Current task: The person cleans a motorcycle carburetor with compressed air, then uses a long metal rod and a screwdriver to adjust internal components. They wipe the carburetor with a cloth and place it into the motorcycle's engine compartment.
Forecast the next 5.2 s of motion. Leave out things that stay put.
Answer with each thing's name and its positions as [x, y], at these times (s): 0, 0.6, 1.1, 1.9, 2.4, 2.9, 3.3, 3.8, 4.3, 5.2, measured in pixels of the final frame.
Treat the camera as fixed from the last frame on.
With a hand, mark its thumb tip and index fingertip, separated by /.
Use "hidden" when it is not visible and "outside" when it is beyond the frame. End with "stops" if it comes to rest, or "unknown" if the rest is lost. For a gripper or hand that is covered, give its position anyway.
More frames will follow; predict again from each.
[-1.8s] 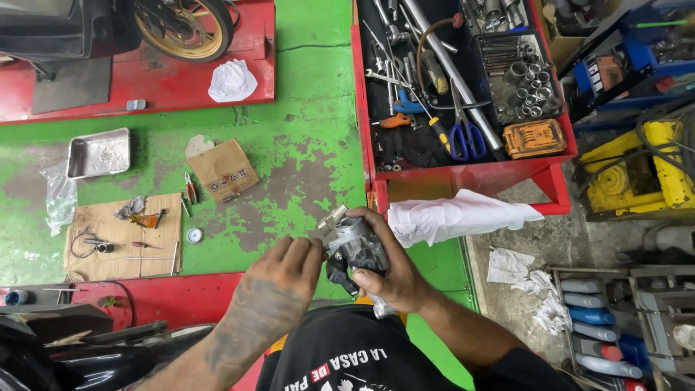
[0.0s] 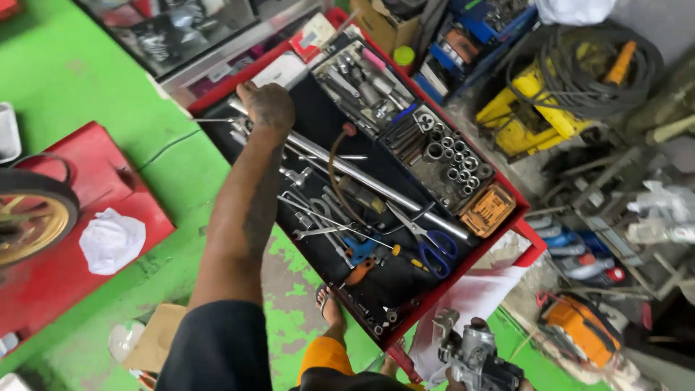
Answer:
silver and black carburetor: hidden [491, 340] [564, 384] [570, 385] outside outside outside outside outside outside
short yellow and black screwdriver: hidden [411, 326] outside outside outside outside outside outside outside outside
left hand: [282, 103]/[270, 101] [426, 341]/[430, 308] outside outside outside outside outside outside outside outside

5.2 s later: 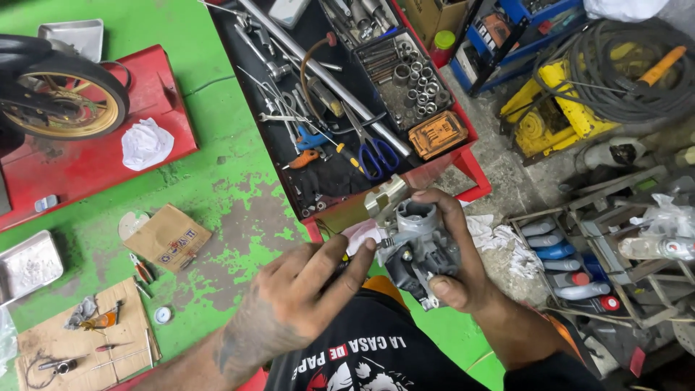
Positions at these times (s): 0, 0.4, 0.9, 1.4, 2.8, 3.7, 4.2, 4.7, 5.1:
silver and black carburetor: [418, 245] [420, 245] [408, 246] [361, 215] [408, 149] [464, 146] [447, 150] outside outside
short yellow and black screwdriver: [346, 258] [359, 256] [334, 264] [295, 231] hidden hidden [315, 167] hidden hidden
left hand: [352, 263]/[366, 243] [357, 267]/[368, 249] [354, 263]/[362, 256] [316, 237]/[337, 234] [368, 161]/[362, 167] [423, 172]/[420, 181] [321, 169]/[312, 163] outside outside
right hand: [432, 285]/[415, 201] [436, 287]/[417, 203] [423, 284]/[404, 204] [368, 248]/[363, 179] [425, 160]/[396, 123] [497, 162]/[439, 116] [467, 124]/[404, 136] [323, 361]/outside outside

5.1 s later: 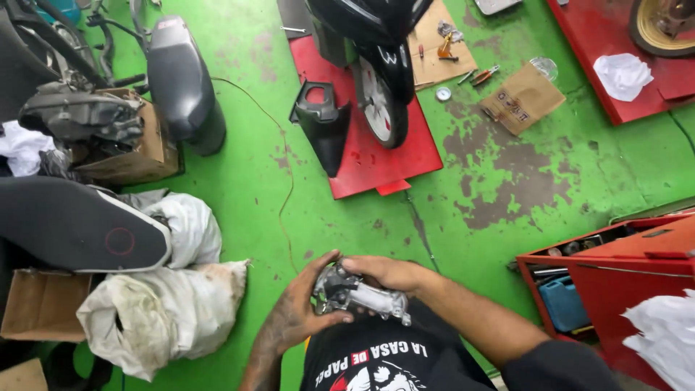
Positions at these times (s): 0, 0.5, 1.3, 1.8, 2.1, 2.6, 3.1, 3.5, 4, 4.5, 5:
silver and black carburetor: [352, 291] [209, 183] outside outside outside outside [255, 7] [254, 12] outside outside outside
small white cloth: hidden hidden outside outside outside outside outside [325, 0] outside stops
left hand: [352, 320]/[338, 252] [202, 192]/[207, 188] outside outside outside outside outside outside/[327, 6] outside outside outside
right hand: [346, 259]/[339, 280] [300, 128]/[308, 144] outside outside outside outside outside/[248, 11] outside/[249, 16] outside outside outside

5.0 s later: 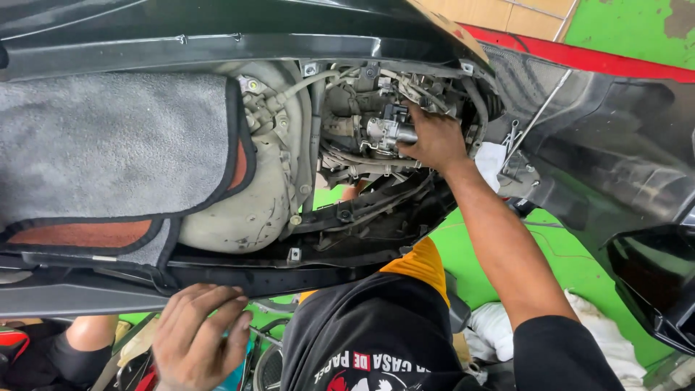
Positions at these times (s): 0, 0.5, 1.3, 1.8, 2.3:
silver and black carburetor: [390, 129] [394, 137] [468, 197] [459, 178] [435, 135]
left hand: [249, 313]/[245, 303] [341, 267]/[315, 269] [307, 141]/[300, 131] [362, 142]/[367, 129] [356, 133]/[356, 110]
right hand: [396, 147]/[405, 100] [400, 160]/[422, 96] [462, 220]/[480, 176] [448, 205]/[475, 153] [435, 164]/[454, 117]

